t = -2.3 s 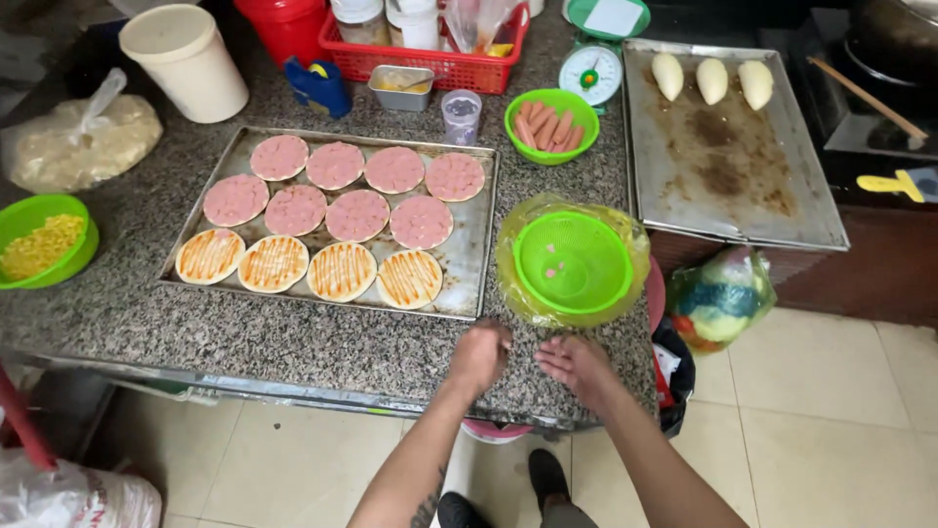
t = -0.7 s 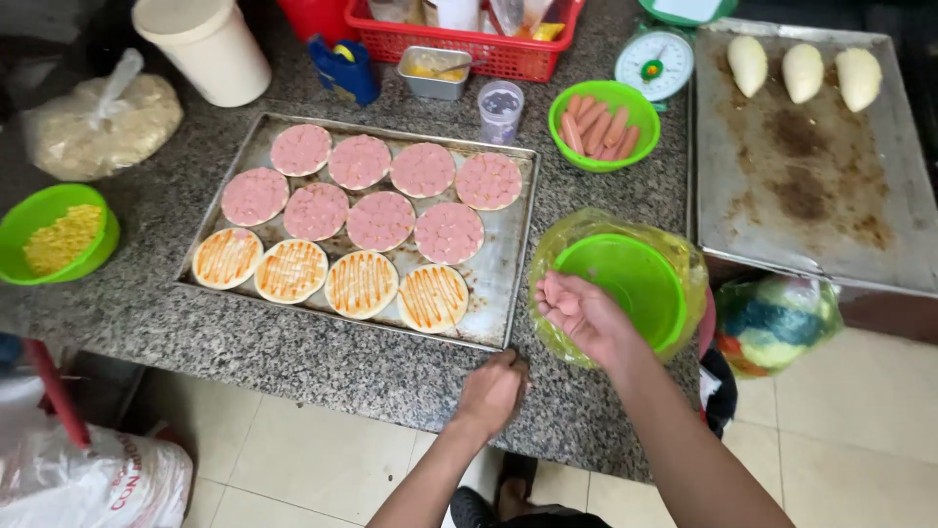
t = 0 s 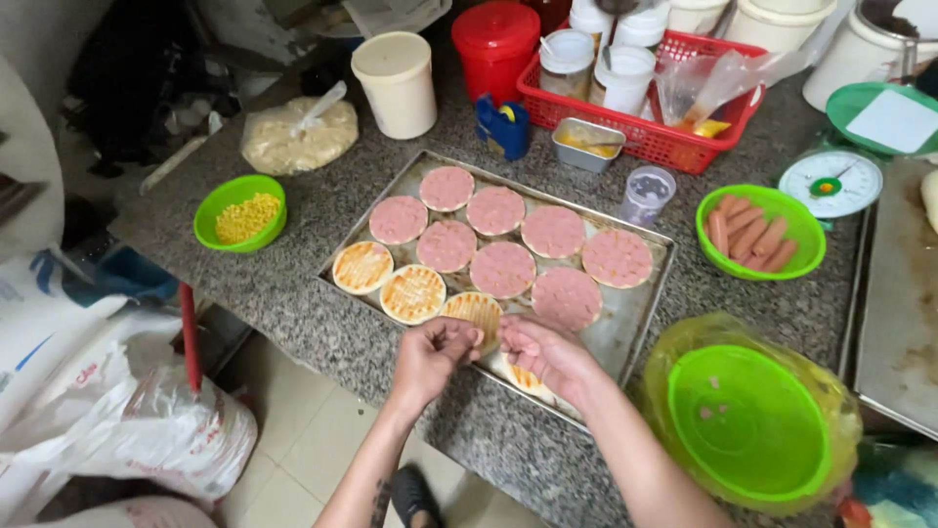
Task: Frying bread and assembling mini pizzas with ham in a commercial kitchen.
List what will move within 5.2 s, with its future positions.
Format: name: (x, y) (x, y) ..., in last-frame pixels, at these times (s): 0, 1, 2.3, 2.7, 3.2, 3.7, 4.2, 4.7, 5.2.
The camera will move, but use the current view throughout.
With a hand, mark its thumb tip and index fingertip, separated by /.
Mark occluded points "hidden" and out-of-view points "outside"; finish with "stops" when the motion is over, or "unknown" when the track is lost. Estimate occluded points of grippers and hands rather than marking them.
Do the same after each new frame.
handful of pink ham slices: (516, 343) (378, 263) (387, 258) (383, 254) (378, 246) (379, 245) (376, 245) (371, 242) (368, 251)
single round ham slice: (476, 336) (359, 249) (348, 225) (359, 230) (354, 225) stops
left hand: (471, 334)/(474, 331) (360, 258)/(363, 255) (351, 241)/(349, 245) (359, 243)/(352, 246) (356, 238)/(346, 242) (355, 239)/(347, 243) (350, 236)/(339, 239) (340, 228)/(346, 229) (341, 230)/(341, 219)
right hand: (513, 322)/(502, 320) (374, 258)/(380, 255) (386, 240)/(397, 240) (384, 237)/(393, 235) (378, 227)/(386, 230) (384, 229)/(389, 233) (378, 228)/(384, 232) (375, 225)/(381, 231) (368, 229)/(378, 236)

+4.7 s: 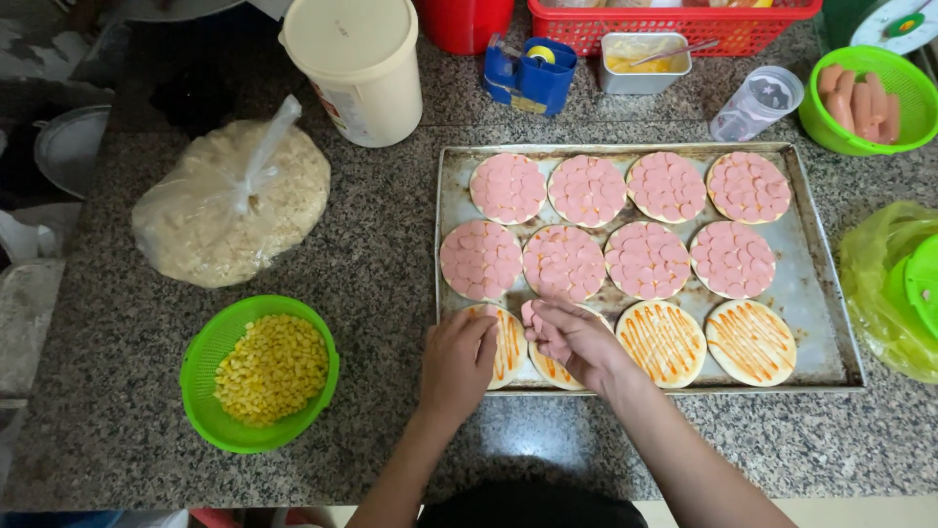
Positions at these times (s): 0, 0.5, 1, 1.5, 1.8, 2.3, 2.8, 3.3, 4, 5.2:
handful of pink ham slices: (541, 326) (536, 337) (538, 345) (548, 336) (547, 336) (541, 338) (533, 344) (534, 351) (546, 338) (537, 352)
left hand: (497, 332)/(496, 325) (529, 342)/(522, 327) (517, 337)/(511, 337) (481, 339)/(472, 342) (495, 341)/(484, 345) (493, 341)/(478, 344) (514, 335)/(517, 325) (510, 332)/(508, 335) (480, 352)/(476, 359) (467, 356)/(464, 358)
right hand: (538, 301)/(534, 302) (526, 310)/(522, 308) (525, 316)/(516, 313) (542, 314)/(541, 313) (539, 318)/(537, 316) (533, 325)/(532, 322) (525, 322)/(519, 322) (523, 325)/(522, 327) (541, 319)/(540, 316) (530, 330)/(519, 323)

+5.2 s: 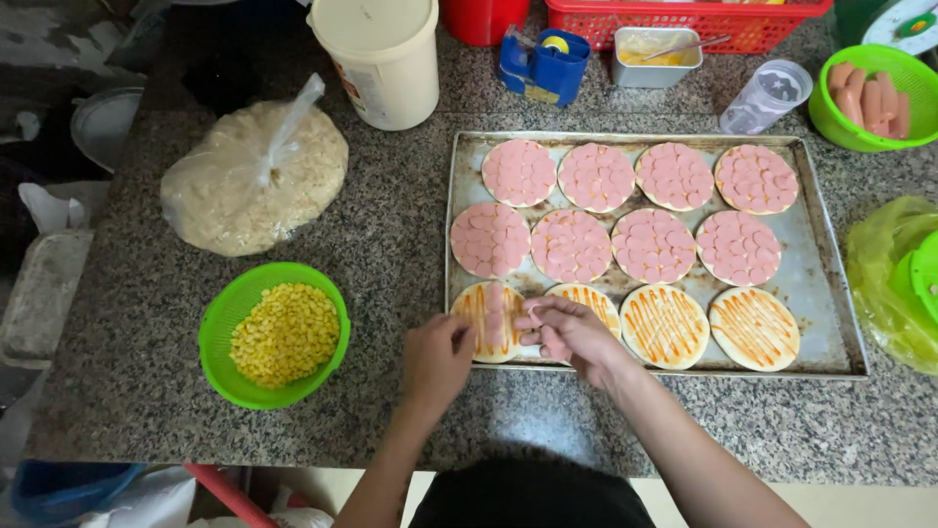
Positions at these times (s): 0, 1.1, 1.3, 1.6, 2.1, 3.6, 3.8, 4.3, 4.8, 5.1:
handful of pink ham slices: (542, 331) (536, 332) (536, 331) (528, 328) (535, 311) (502, 312) (499, 315) (520, 306) (516, 309) (520, 300)
left hand: (473, 332)/(470, 335) (492, 351)/(472, 358) (490, 345)/(473, 355) (503, 319)/(501, 307) (459, 286)/(455, 288) (491, 305)/(488, 292) (481, 305)/(475, 301) (463, 297)/(456, 301) (458, 296)/(446, 303) (475, 294)/(468, 299)
right hand: (535, 309)/(525, 303) (533, 309)/(525, 309) (533, 307)/(525, 308) (530, 306)/(521, 307) (534, 285)/(526, 290) (496, 299)/(490, 293) (495, 307)/(487, 299) (515, 311)/(508, 286) (513, 288)/(506, 287) (521, 268)/(511, 267)

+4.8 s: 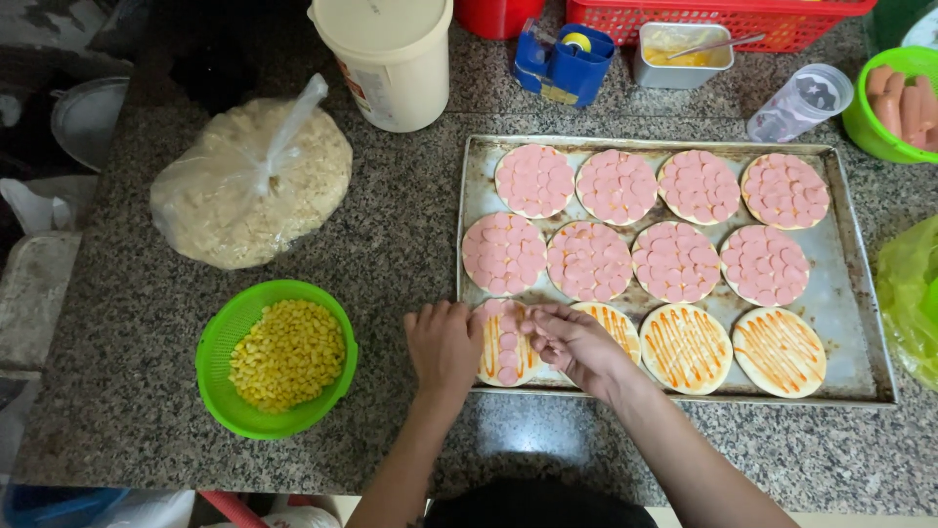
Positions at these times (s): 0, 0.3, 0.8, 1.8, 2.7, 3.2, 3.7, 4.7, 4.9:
handful of pink ham slices: (539, 334) (545, 327) (537, 320) (536, 334) (517, 343) (524, 340) (527, 345) (529, 349) (535, 349)
left hand: (477, 317)/(465, 326) (498, 320)/(489, 324) (539, 334)/(537, 331) (474, 329)/(459, 333) (505, 341)/(503, 327) (461, 331)/(456, 343) (477, 350)/(463, 350) (458, 349)/(454, 364) (481, 358)/(474, 361)
right hand: (537, 313)/(528, 310) (547, 293)/(535, 292) (544, 293)/(535, 288) (540, 324)/(531, 317) (519, 338)/(510, 331) (529, 335)/(514, 325) (530, 339)/(520, 328) stops

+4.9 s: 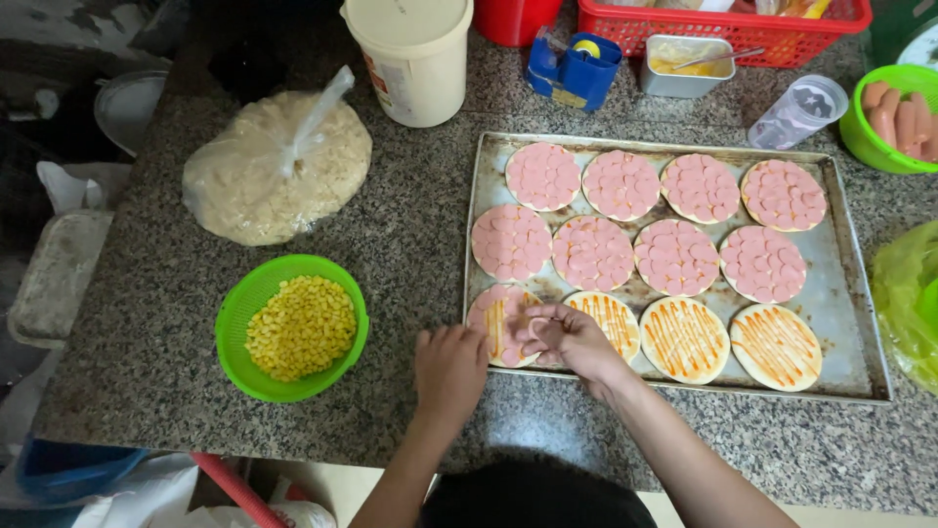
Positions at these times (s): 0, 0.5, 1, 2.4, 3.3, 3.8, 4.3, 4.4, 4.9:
handful of pink ham slices: (538, 333) (531, 336) (532, 348) (535, 335) (552, 314) (547, 313) (530, 320) (538, 316) (545, 317)
left hand: (486, 340)/(479, 344) (484, 338)/(473, 345) (519, 334)/(518, 328) (496, 351)/(484, 359) (505, 307)/(501, 310) (496, 304)/(489, 306) (514, 309)/(508, 308) (488, 297)/(479, 309) (496, 316)/(486, 321)
right hand: (536, 327)/(528, 313) (528, 325)/(528, 322) (534, 333)/(523, 329) (541, 327)/(536, 322) (555, 307)/(547, 299) (553, 302)/(547, 301) (543, 315)/(526, 304) (549, 309)/(534, 296) (549, 304)/(543, 303)

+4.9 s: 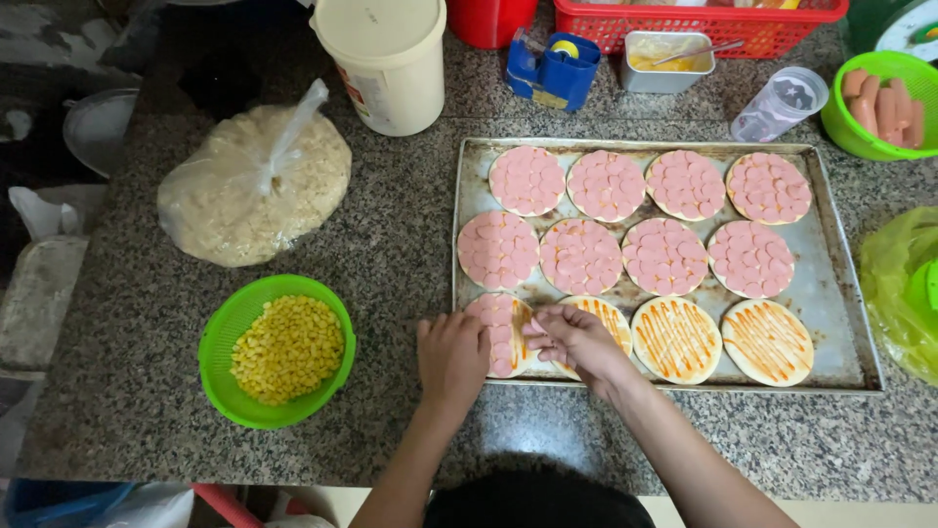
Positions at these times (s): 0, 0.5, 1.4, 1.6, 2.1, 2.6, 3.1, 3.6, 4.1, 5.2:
left hand: (489, 330)/(478, 334) (489, 330)/(476, 332) (496, 351)/(492, 349) (488, 343)/(481, 352) (523, 334)/(519, 324) (454, 314)/(454, 319) (474, 323)/(467, 326) (509, 327)/(518, 314) (517, 331)/(514, 329) (476, 335)/(464, 346)
right hand: (541, 315)/(536, 313) (532, 330)/(528, 324) (546, 322)/(533, 308) (542, 329)/(530, 315) (527, 323)/(521, 315) (535, 319)/(527, 311) (528, 329)/(524, 320) (527, 321)/(518, 321) (520, 320)/(516, 323) (533, 312)/(531, 312)

